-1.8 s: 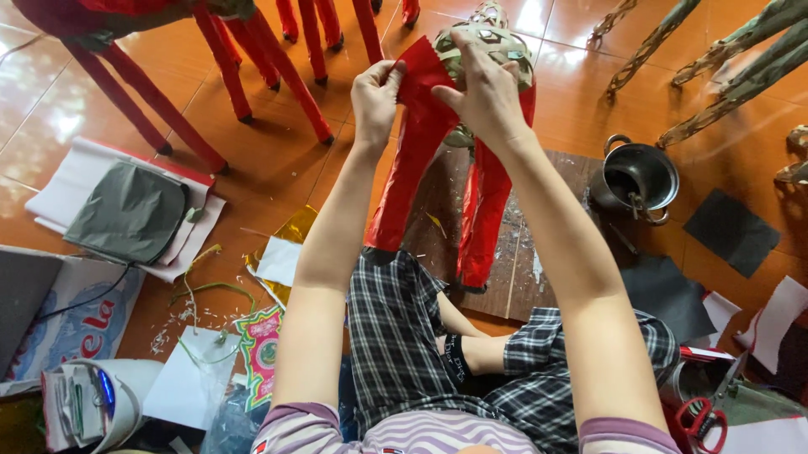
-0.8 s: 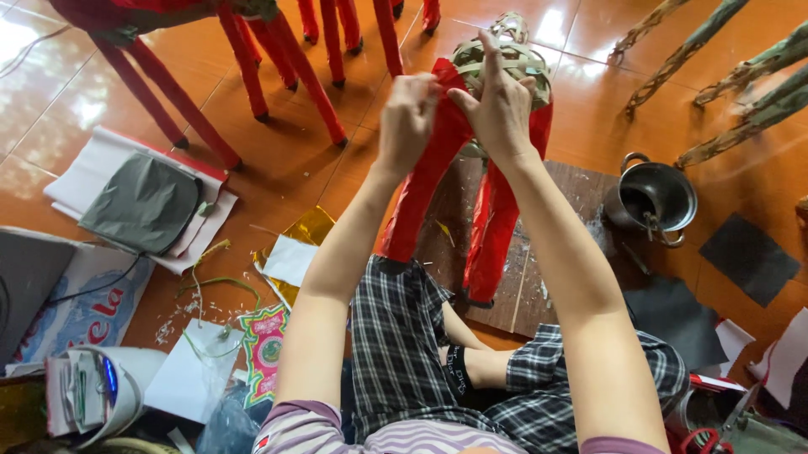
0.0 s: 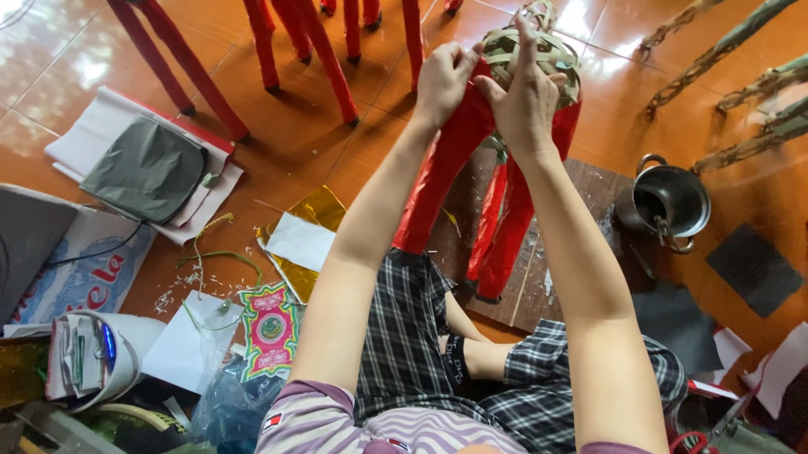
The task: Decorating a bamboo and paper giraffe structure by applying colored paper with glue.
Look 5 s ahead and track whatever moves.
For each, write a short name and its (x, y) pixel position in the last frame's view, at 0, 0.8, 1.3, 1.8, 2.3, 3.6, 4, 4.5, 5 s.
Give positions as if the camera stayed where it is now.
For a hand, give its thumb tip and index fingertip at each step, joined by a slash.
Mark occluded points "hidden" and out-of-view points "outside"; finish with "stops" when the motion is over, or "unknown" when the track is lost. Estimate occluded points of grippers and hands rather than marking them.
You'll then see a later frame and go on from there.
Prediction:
bamboo giraffe frame with red paper legs: (502, 116) (503, 125) (495, 133) (496, 127) (473, 126) (449, 81) stops
left hand: (480, 47)/(466, 70) (444, 65)/(452, 70) (424, 187)/(408, 143) (420, 228)/(411, 163) (416, 174)/(403, 113) (269, 252)/(231, 261) (278, 244)/(248, 253) (281, 255)/(261, 255) (283, 252)/(262, 251)
right hand: (479, 82)/(524, 20) (477, 72)/(523, 33) (549, 130)/(568, 110) (475, 266)/(512, 213) (475, 208)/(511, 161) (516, 253)/(522, 235) (519, 254)/(518, 243) (508, 254)/(506, 246) (506, 259)/(503, 252)

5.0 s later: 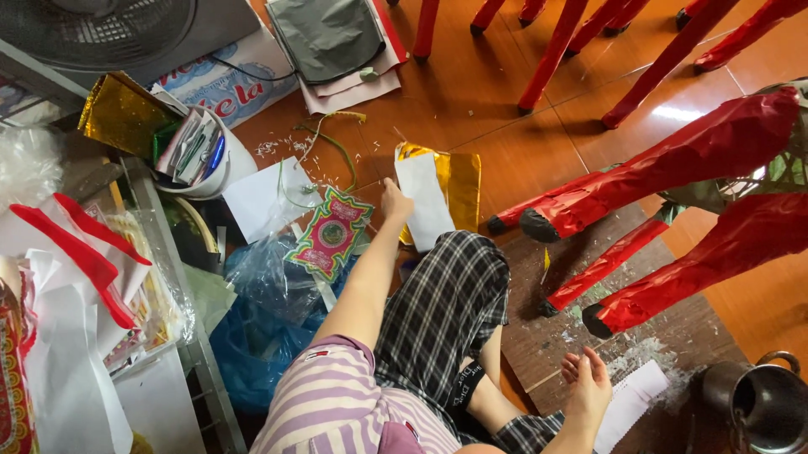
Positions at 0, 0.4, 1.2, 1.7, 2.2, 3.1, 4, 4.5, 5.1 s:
gold foil sheet with white paper piece: (434, 195) (347, 172) (324, 166) stops
white paper strip with red edge: outside outside outside outside outside outside (577, 329) (582, 351) (588, 363)
left hand: (404, 196)/(390, 183) (319, 170)/(304, 158) (441, 233)/(440, 228) (516, 327)/(519, 322) (528, 317)/(514, 308) (532, 341)/(520, 330) (534, 333)/(554, 332) (542, 332)/(562, 315) (531, 347)/(555, 328)
right hand: (587, 355)/(586, 347) (590, 360)/(591, 351) (598, 398)/(615, 386) (586, 402)/(603, 393) outside outside (588, 348)/(593, 331) (541, 340)/(541, 330) (534, 348)/(529, 342)

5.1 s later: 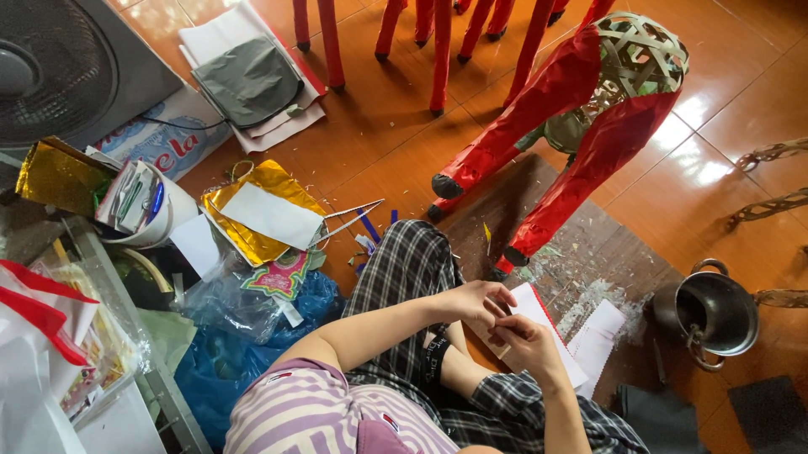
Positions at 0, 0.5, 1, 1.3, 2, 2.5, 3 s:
white paper strip with red edge: (545, 330) (545, 330) (545, 330) (545, 330) (556, 314) (560, 331) (558, 331)
left hand: (493, 328)/(513, 304) (499, 325)/(513, 299) (490, 320)/(509, 299) (488, 330)/(512, 303) (523, 310)/(544, 301) (550, 335)/(584, 331) (536, 319)/(547, 314)
right hand: (499, 328)/(494, 323) (501, 324)/(496, 318) (490, 328)/(491, 317) (487, 329)/(488, 321) (665, 331)/(653, 328) (646, 328)/(641, 326) (676, 340)/(672, 337)

